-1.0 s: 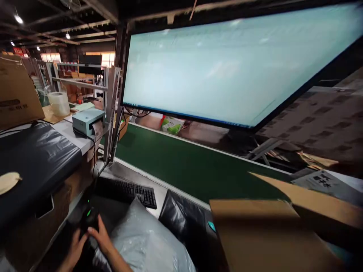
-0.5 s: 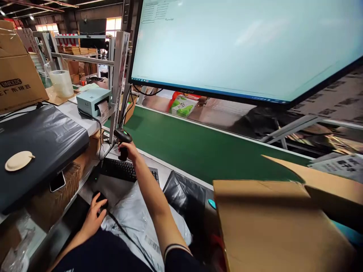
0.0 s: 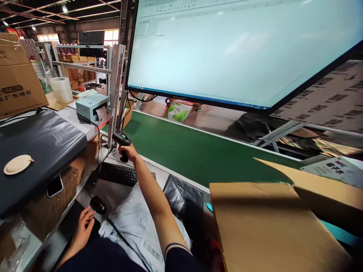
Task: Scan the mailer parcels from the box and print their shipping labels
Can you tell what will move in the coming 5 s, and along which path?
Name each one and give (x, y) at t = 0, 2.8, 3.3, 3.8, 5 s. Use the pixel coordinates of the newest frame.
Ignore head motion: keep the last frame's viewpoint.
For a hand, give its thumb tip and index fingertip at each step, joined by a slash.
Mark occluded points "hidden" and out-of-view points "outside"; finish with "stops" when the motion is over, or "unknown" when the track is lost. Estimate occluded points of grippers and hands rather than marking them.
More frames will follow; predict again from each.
black barcode scanner: (121, 141) (138, 211) outside hidden outside
light grey mailer parcel: (139, 229) (139, 229) (139, 229) (145, 223) (143, 230)
black keyboard: (122, 175) (122, 175) (122, 175) (122, 175) (131, 156)
left hand: (94, 217)/(95, 213) (124, 239)/(130, 209) (121, 246)/(128, 233) (110, 223)/(114, 215) (129, 177)/(132, 170)
right hand: (118, 148)/(120, 147) (128, 218)/(131, 212) outside unknown

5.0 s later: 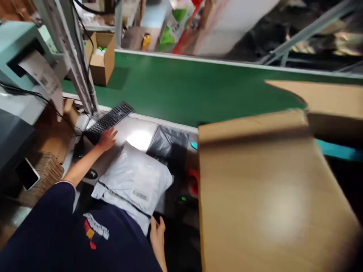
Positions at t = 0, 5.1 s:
light grey mailer parcel: (133, 184) (200, 263)
black plastic mailer bag: (169, 148) (136, 143)
left hand: (115, 143)/(117, 134) (131, 155)/(129, 159)
right hand: (152, 219)/(157, 215) outside

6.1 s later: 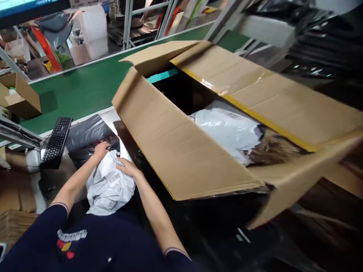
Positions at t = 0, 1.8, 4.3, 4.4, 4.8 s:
light grey mailer parcel: (111, 184) (110, 176) (97, 154) hidden hidden
black plastic mailer bag: (90, 138) (95, 145) (99, 144) (100, 148) (101, 149)
left hand: (107, 149)/(111, 146) (84, 174)/(85, 172) unknown
right hand: (117, 167)/(114, 158) (123, 155)/(121, 154) (127, 147)/(126, 143) (129, 159)/(128, 154) (108, 179)/(103, 175)

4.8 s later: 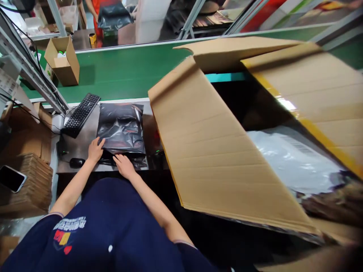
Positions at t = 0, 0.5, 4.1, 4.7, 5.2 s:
black plastic mailer bag: (121, 132) (121, 131) (122, 133) (122, 144) (119, 137)
left hand: (100, 149)/(103, 140) (98, 157)/(96, 146) (93, 158)/(101, 153) (91, 167)/(100, 164) (90, 144)/(91, 151)
right hand: (119, 162)/(114, 157) (116, 158)/(116, 154) (150, 166)/(145, 158) (147, 176)/(136, 168) (151, 153)/(147, 154)

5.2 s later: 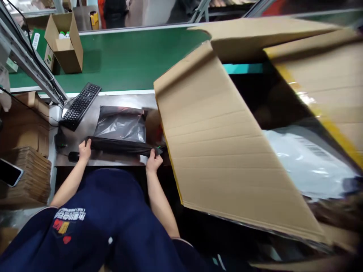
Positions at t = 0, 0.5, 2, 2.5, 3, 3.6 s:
white shipping label: hidden hidden outside outside outside (123, 132)
left hand: (89, 139)/(90, 145) (93, 141)/(93, 143) outside outside outside (117, 141)/(113, 144)

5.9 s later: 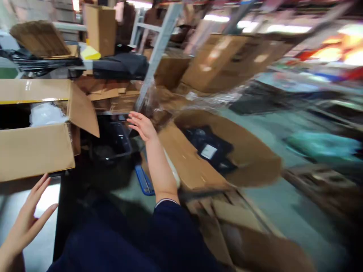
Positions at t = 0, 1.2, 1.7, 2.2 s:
light grey mailer parcel with brown fur sticking out: (48, 114) (36, 104) outside outside
left hand: (53, 202)/(50, 178) outside unknown
right hand: (133, 119)/(132, 114) (8, 72)/(27, 82) outside (51, 238)/(56, 238)

